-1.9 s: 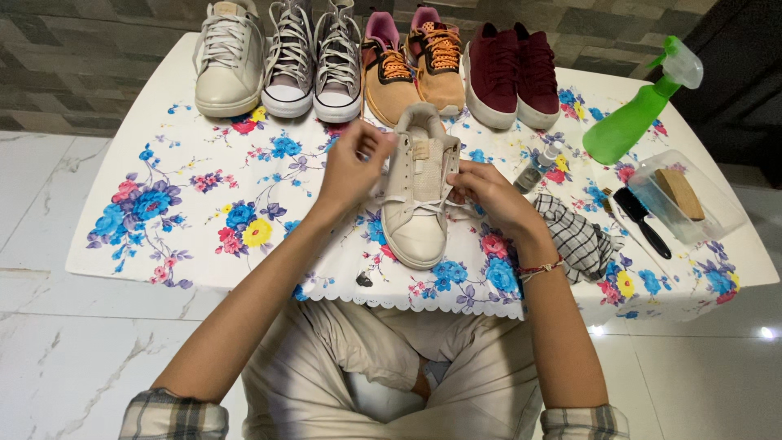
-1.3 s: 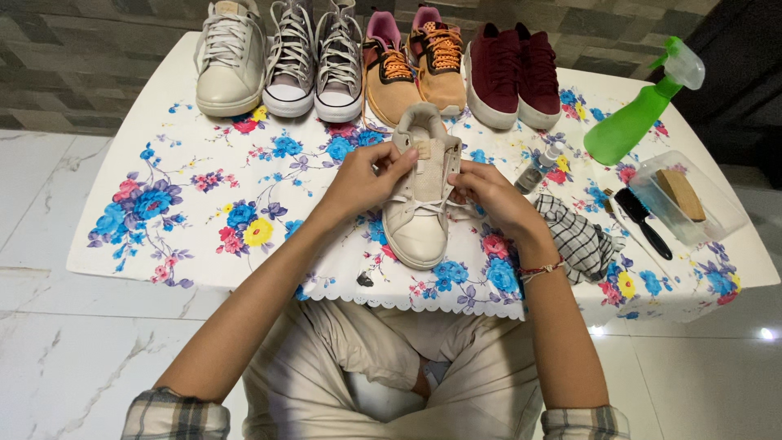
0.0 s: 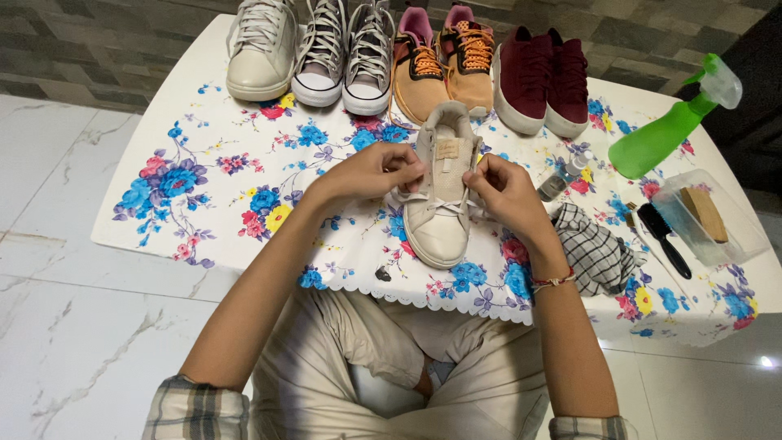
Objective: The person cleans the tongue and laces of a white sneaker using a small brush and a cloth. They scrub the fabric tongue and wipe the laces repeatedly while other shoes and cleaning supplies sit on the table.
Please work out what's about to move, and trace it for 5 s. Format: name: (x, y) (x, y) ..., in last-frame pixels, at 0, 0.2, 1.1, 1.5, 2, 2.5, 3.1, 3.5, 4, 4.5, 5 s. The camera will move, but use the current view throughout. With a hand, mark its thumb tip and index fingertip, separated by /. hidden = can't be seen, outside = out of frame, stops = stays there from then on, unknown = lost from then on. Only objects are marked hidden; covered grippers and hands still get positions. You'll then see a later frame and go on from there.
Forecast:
white shoelace: (422, 199) (419, 198) (412, 192) (413, 193) (444, 206) (429, 199) (431, 200) (433, 202) (454, 200) (443, 203) (433, 199)
left hand: (423, 170)/(423, 178) (406, 182)/(412, 186) (383, 155)/(377, 148) (382, 171)/(379, 155) (448, 183)/(419, 188) (421, 174)/(420, 193) (424, 176)/(418, 193) (427, 174)/(420, 191) (424, 174)/(417, 189) (431, 176)/(424, 190) (427, 171)/(424, 189)
right hand: (465, 176)/(476, 189) (466, 177)/(476, 188) (469, 176)/(476, 186) (469, 176)/(475, 187) (465, 177)/(480, 192) (434, 189)/(432, 187) (437, 196)/(437, 192) (443, 195)/(443, 193) (475, 197)/(469, 202) (461, 182)/(455, 178) (442, 197)/(439, 189)

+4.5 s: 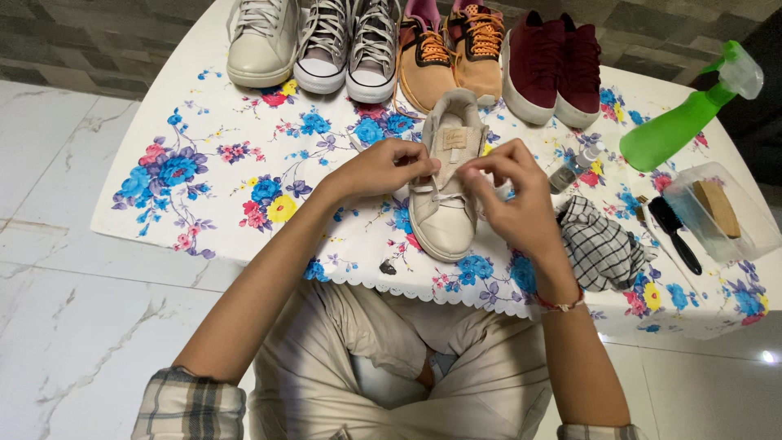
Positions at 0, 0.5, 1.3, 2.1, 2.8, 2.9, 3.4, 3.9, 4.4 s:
white shoelace: (450, 194) (439, 191) (463, 191) (441, 194) (465, 189) (466, 189) (453, 190) (439, 191) (452, 193)
right hand: (469, 174)/(462, 169) (448, 188)/(446, 180) (487, 193)/(481, 192) (447, 189)/(443, 186) (507, 184)/(501, 185) (507, 187)/(503, 190) (484, 165)/(477, 159) (443, 188)/(441, 181) (467, 190)/(466, 184)

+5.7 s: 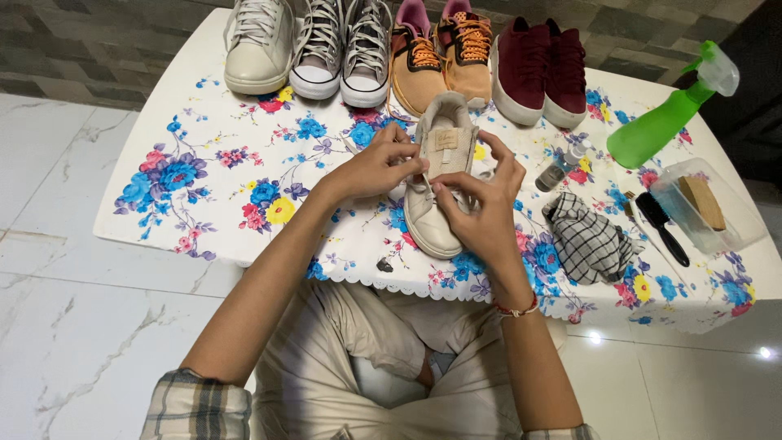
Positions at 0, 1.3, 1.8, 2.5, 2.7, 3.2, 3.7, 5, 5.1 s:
white shoelace: (431, 189) (458, 188) (428, 186) (452, 186) (459, 182) (454, 188) (433, 190) (467, 185) (466, 188)
right hand: (436, 184)/(436, 180) (506, 171)/(495, 171) (433, 189)/(433, 181) (472, 174)/(472, 179) (497, 173)/(498, 178) (485, 161)/(481, 158) (437, 187)/(437, 183) (506, 184)/(502, 180) (507, 167)/(499, 166)

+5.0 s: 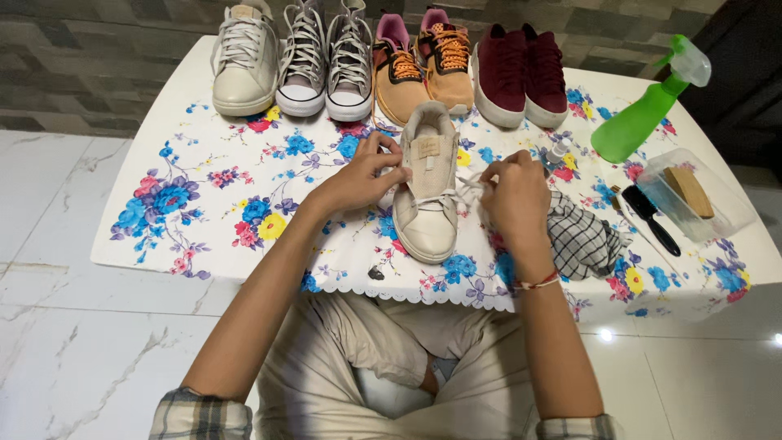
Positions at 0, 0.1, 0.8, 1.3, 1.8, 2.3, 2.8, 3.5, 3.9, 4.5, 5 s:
white shoelace: (455, 191) (453, 193) (443, 202) (443, 202) (450, 202) (439, 193) (432, 194) (449, 199) (437, 183) (433, 183) (447, 192)
left hand: (408, 175)/(405, 185) (410, 175)/(404, 186) (419, 175)/(401, 186) (432, 183)/(418, 176) (446, 198)/(443, 197) (418, 183)/(420, 187) (395, 189)/(396, 195) (448, 194)/(443, 189) (409, 159)/(402, 159) (389, 172)/(389, 168) (443, 190)/(438, 180)
right hand: (492, 187)/(487, 183) (491, 170)/(483, 170) (452, 182)/(458, 197) (455, 182)/(458, 200) (457, 183)/(461, 199) (452, 181)/(457, 198) (456, 180)/(463, 196) stops

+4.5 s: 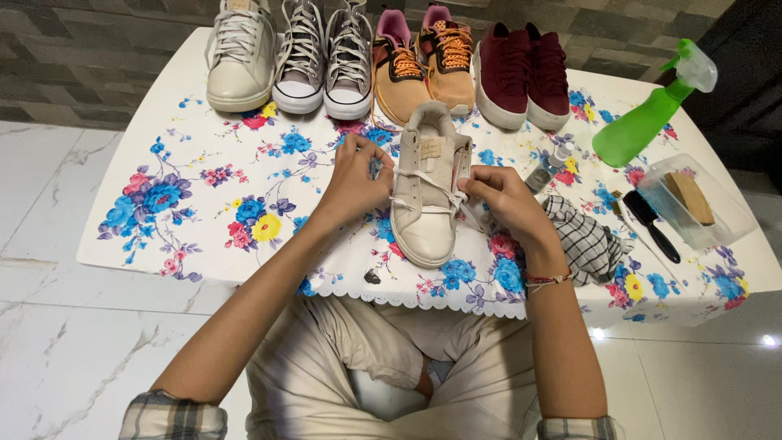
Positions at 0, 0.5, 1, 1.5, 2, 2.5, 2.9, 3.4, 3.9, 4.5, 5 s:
white shoelace: (433, 185) (447, 196) (438, 188) (431, 185) (446, 196) (449, 196) (437, 186) (438, 188) (452, 202) (442, 188) (439, 186)
left hand: (388, 173)/(388, 169) (443, 194)/(439, 183) (418, 171)/(415, 166) (383, 162)/(387, 165) (434, 182)/(430, 168) (441, 190)/(435, 183) (400, 152)/(396, 155) (383, 160)/(384, 158) (447, 194)/(440, 187) (409, 156)/(405, 156) (389, 161)/(387, 162)

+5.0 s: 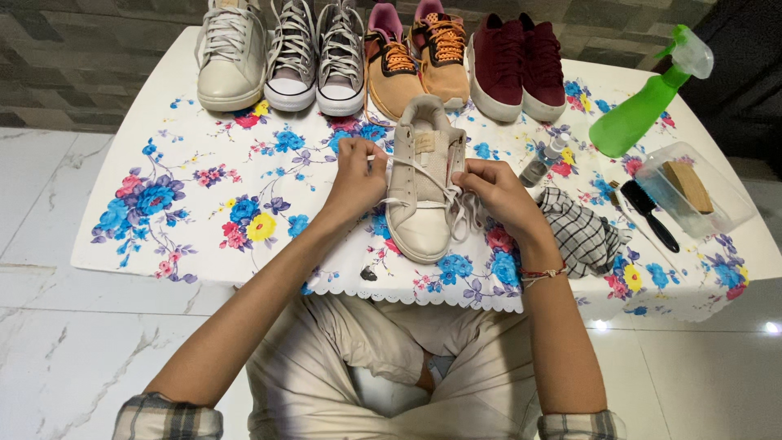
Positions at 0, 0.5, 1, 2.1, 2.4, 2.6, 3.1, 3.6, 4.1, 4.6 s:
white shoelace: (434, 181) (454, 198) (451, 199) (449, 205) (443, 204) (442, 206) (443, 208) (444, 207) (437, 202) (430, 206)
left hand: (382, 157)/(381, 158) (447, 195)/(446, 183) (427, 173)/(424, 172) (417, 172)/(400, 175) (408, 163)/(400, 173) (412, 170)/(399, 181) (426, 174)/(397, 178) (418, 164)/(399, 177) (398, 150)/(384, 162) (393, 163)/(376, 168)
right hand: (455, 177)/(461, 191) (455, 176)/(458, 191) (452, 174)/(459, 192) (450, 154)/(453, 200) (443, 181)/(446, 209) (443, 199)/(452, 216) (443, 209)/(447, 216) (449, 203)/(450, 207) (443, 195)/(442, 196) (437, 202)/(437, 204)

